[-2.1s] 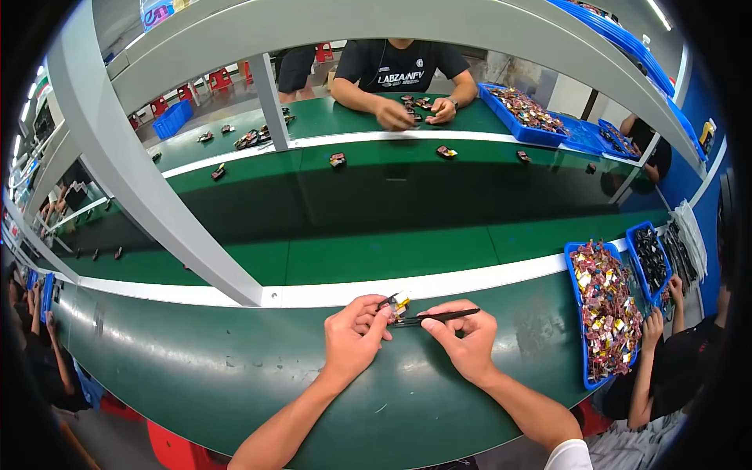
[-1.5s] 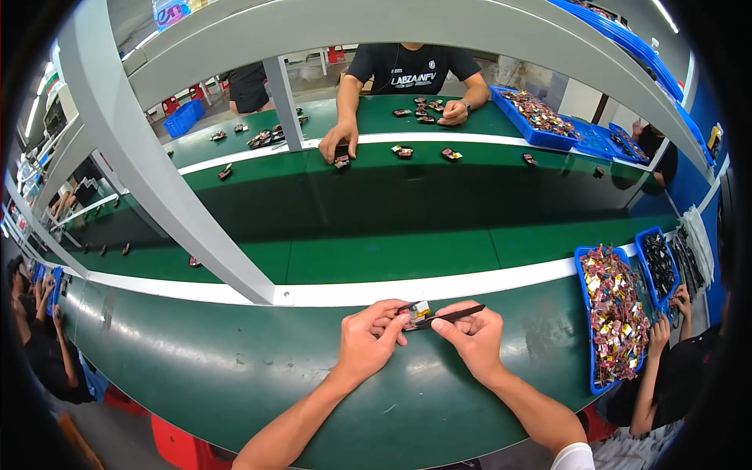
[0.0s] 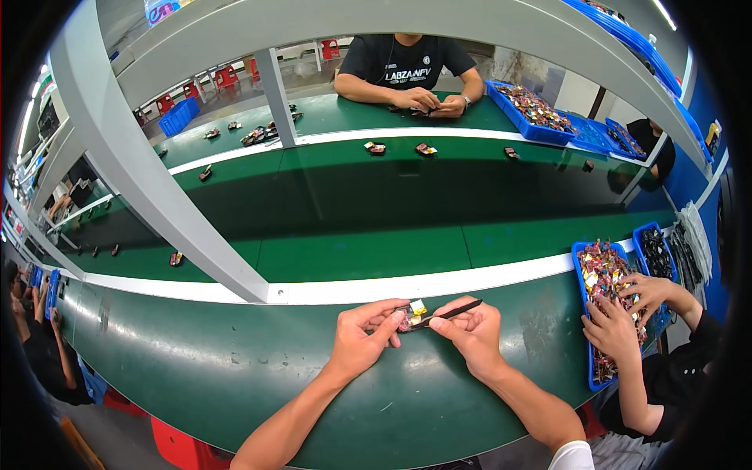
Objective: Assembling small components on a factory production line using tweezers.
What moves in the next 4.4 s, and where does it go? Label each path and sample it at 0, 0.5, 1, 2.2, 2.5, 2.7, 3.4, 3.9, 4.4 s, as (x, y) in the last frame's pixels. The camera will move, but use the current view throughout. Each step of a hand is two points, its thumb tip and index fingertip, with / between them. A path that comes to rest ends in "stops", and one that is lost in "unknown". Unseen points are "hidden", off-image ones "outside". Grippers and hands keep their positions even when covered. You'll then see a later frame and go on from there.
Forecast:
black tweezers: (448, 314) (446, 321) (446, 322) (445, 330) (445, 335) (451, 341) (454, 343) (456, 344) (464, 339)
small black casing with circuit board and yellow-silver battery: (412, 316) (410, 320) (409, 320) (411, 320) (417, 320) (422, 320) (426, 319) (425, 319) (429, 312)
left hand: (400, 315)/(406, 304) (398, 315)/(407, 308) (398, 316)/(408, 308) (401, 314)/(410, 308) (406, 313)/(415, 308) (414, 316)/(420, 308) (424, 319)/(424, 307) (422, 316)/(423, 310) (431, 319)/(431, 304)
right hand: (434, 320)/(437, 312) (430, 326)/(434, 321) (430, 326)/(434, 321) (432, 333)/(438, 329) (435, 336)/(440, 335) (438, 339)/(440, 340) (443, 339)/(444, 341) (444, 341)/(447, 342) (450, 334)/(452, 335)

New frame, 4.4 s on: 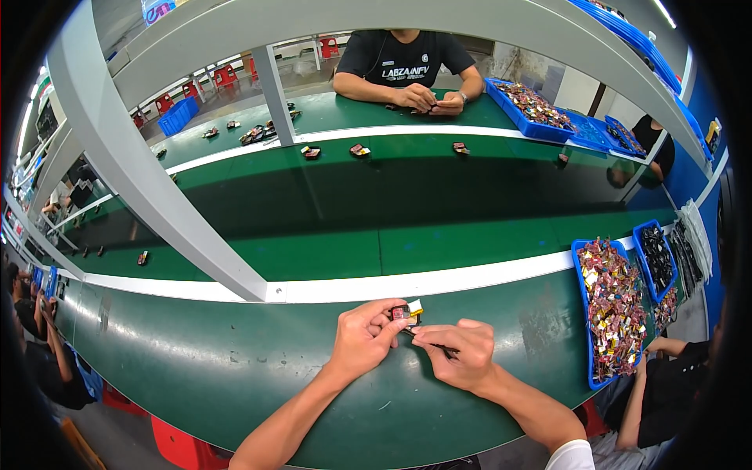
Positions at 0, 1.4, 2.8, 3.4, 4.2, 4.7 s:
black tweezers: (436, 343) (445, 317) (471, 312) (476, 315) (472, 317) (475, 310)
small black casing with circuit board and yellow-silver battery: (407, 314) (351, 255) stops
left hand: (404, 321)/(405, 305) (410, 330)/(417, 315) (437, 325)/(439, 319) (439, 328)/(443, 322) (438, 329)/(444, 324) (447, 329)/(445, 312)
right hand: (422, 338)/(422, 339) (434, 322)/(438, 318) (461, 317)/(468, 308) (462, 323)/(466, 317) (460, 324)/(463, 322) (472, 314)/(472, 308)

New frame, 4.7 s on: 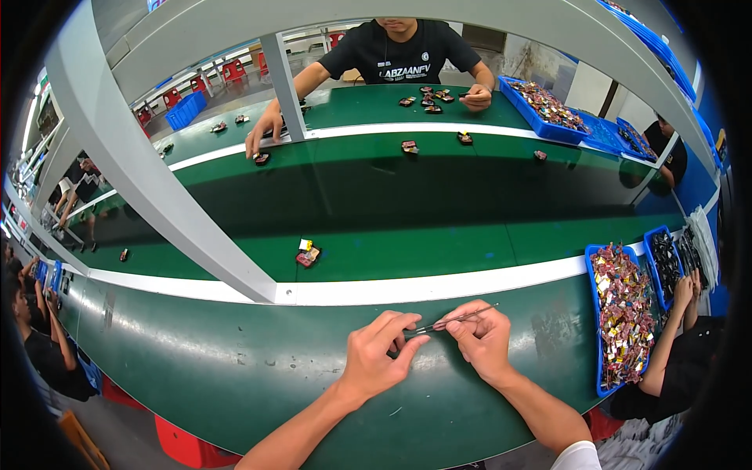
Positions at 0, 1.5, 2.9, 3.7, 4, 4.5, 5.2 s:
left hand: (421, 337)/(418, 319) (418, 338)/(419, 338) (423, 336)/(421, 329) (423, 333)/(431, 324) (421, 333)/(432, 322) (421, 338)/(429, 328) (421, 339)/(427, 332)
right hand: (449, 323)/(450, 317) (452, 327)/(454, 325) (454, 325)/(455, 323) (459, 323)/(456, 320) (470, 318)/(459, 322) (451, 329)/(448, 324) (450, 331)/(446, 325)

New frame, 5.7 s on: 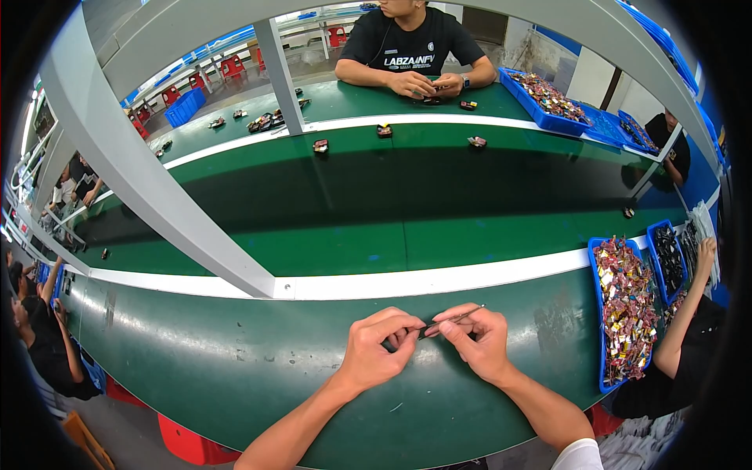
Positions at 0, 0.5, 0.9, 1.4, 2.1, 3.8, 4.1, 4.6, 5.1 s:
right hand: (443, 325)/(439, 318) (445, 324)/(441, 318) (449, 318)/(445, 312) (441, 327)/(442, 313) (451, 318)/(452, 310) (446, 321)/(448, 317) stops

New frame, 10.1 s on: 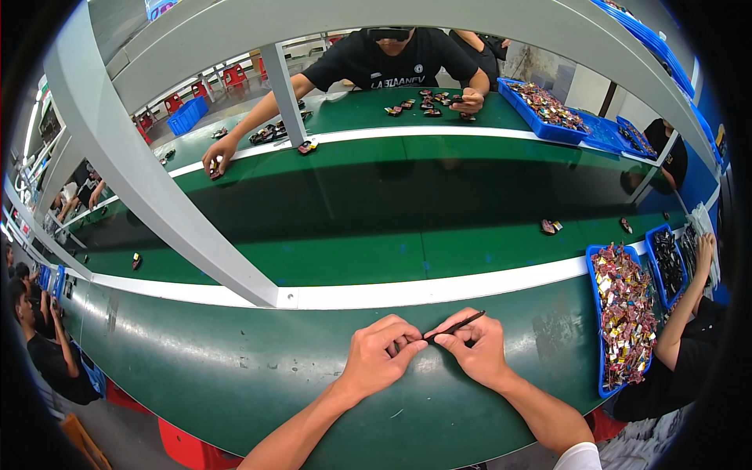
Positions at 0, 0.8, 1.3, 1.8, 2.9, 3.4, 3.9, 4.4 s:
black tweezers: (454, 327) (449, 328) (445, 328) (440, 327) (437, 330) (439, 328) (431, 325) (427, 326)
left hand: (420, 343)/(418, 337) (417, 344)/(414, 338) (414, 344)/(412, 337) (411, 341)/(408, 335) (406, 338)/(404, 337) (406, 339)/(405, 334) (380, 302)/(381, 293) (469, 222)/(466, 223)
right hand: (439, 335)/(441, 330) (433, 336)/(436, 330) (430, 336)/(435, 330) (428, 336)/(430, 329) (422, 337)/(425, 330) (424, 336)/(425, 329) (416, 332)/(419, 325) (415, 336)/(419, 327)

